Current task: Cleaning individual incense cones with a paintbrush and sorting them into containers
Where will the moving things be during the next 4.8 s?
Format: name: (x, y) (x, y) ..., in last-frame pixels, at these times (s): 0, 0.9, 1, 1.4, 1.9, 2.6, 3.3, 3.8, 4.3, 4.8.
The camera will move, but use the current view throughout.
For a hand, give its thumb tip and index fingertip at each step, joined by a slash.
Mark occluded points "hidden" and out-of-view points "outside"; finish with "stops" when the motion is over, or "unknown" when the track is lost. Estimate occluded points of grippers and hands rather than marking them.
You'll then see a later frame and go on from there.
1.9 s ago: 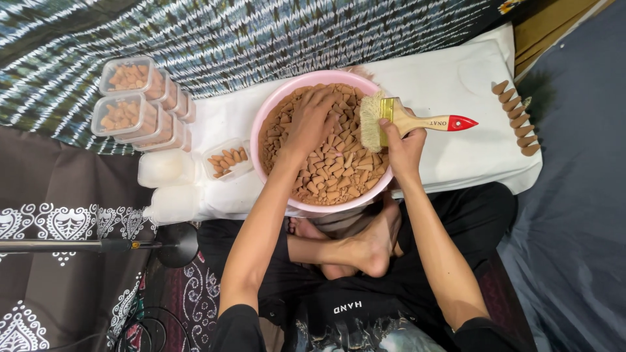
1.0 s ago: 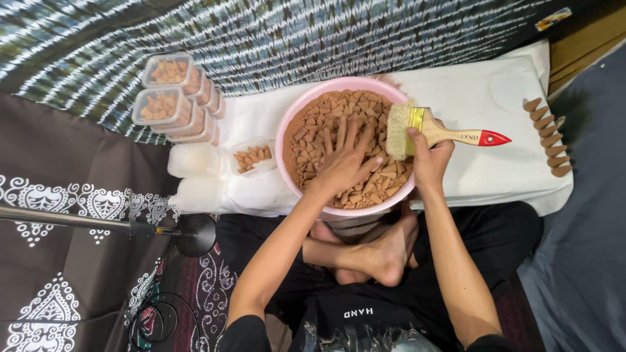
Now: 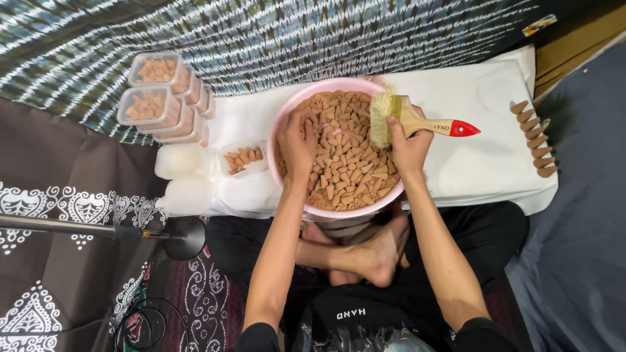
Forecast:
wooden paintbrush with red tip: (418, 123) (436, 121) (439, 121) (436, 122) (435, 121) (395, 126) (400, 125) (393, 137) (402, 128) (394, 132)
left hand: (308, 121)/(312, 116) (296, 119)/(300, 106) (285, 120)/(289, 105) (330, 112)/(338, 104) (329, 119)/(329, 112) (348, 131)/(345, 120) (357, 143)/(353, 130) (339, 132)/(336, 119) (355, 142)/(354, 129) (346, 136)/(342, 121)
right hand: (389, 118)/(394, 110) (406, 111)/(413, 107) (410, 110)/(418, 107) (409, 113)/(415, 110) (405, 113)/(411, 110) (360, 125)/(365, 125) (371, 126)/(372, 122) (356, 141)/(366, 128) (366, 127)/(373, 117) (360, 136)/(368, 123)

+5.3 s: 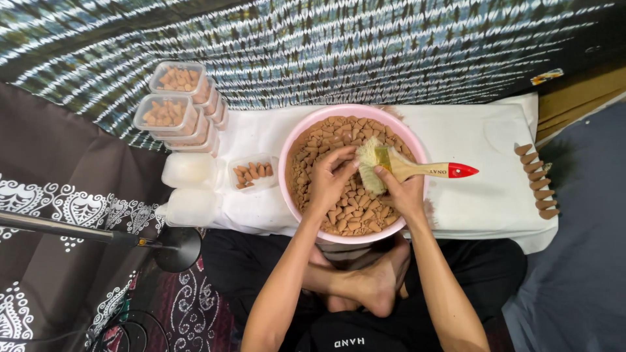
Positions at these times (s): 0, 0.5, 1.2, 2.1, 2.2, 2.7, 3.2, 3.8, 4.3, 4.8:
left hand: (359, 161)/(356, 146) (354, 161)/(353, 146) (354, 160)/(355, 146) (364, 160)/(356, 150) (372, 170)/(364, 159) (365, 171)/(359, 162) (359, 165)/(358, 152) (354, 164)/(353, 152) (362, 163)/(359, 151) (367, 168)/(363, 153)
right hand: (373, 168)/(381, 153) (375, 171)/(383, 158) (371, 174)/(382, 158) (374, 174)/(383, 159) (378, 166)/(385, 154) (375, 167)/(383, 157) (377, 171)/(382, 159) (367, 177)/(376, 165) (374, 171)/(383, 157) (380, 163)/(389, 150)

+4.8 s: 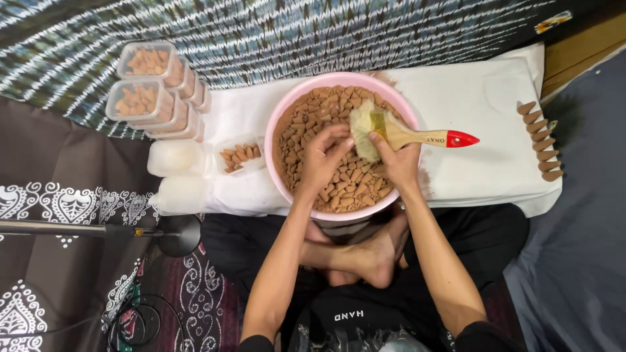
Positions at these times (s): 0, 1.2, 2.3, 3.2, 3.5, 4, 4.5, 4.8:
left hand: (355, 141)/(350, 125) (357, 145)/(351, 126) (342, 133)/(342, 119) (346, 138)/(344, 127) (352, 142)/(345, 128) (350, 142)/(348, 127) (358, 149)/(356, 131) (352, 143)/(350, 126)
right hand: (369, 135)/(378, 120) (368, 137)/(379, 120) (361, 146)/(369, 129) (366, 137)/(374, 124) stops

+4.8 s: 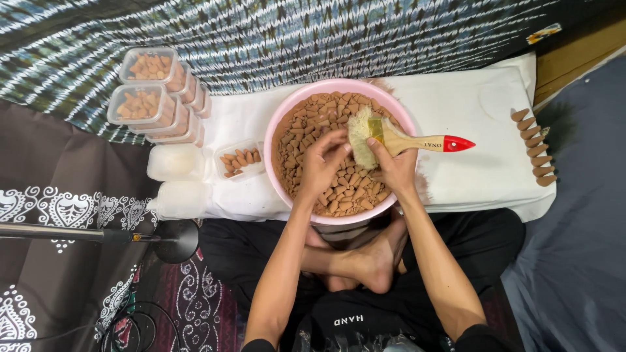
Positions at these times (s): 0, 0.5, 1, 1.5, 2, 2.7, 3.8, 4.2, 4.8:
left hand: (351, 147)/(350, 130) (339, 138)/(336, 128) (347, 141)/(343, 131) (344, 142)/(344, 129) (343, 141)/(338, 126) (353, 145)/(351, 134) (342, 137)/(341, 122) stops

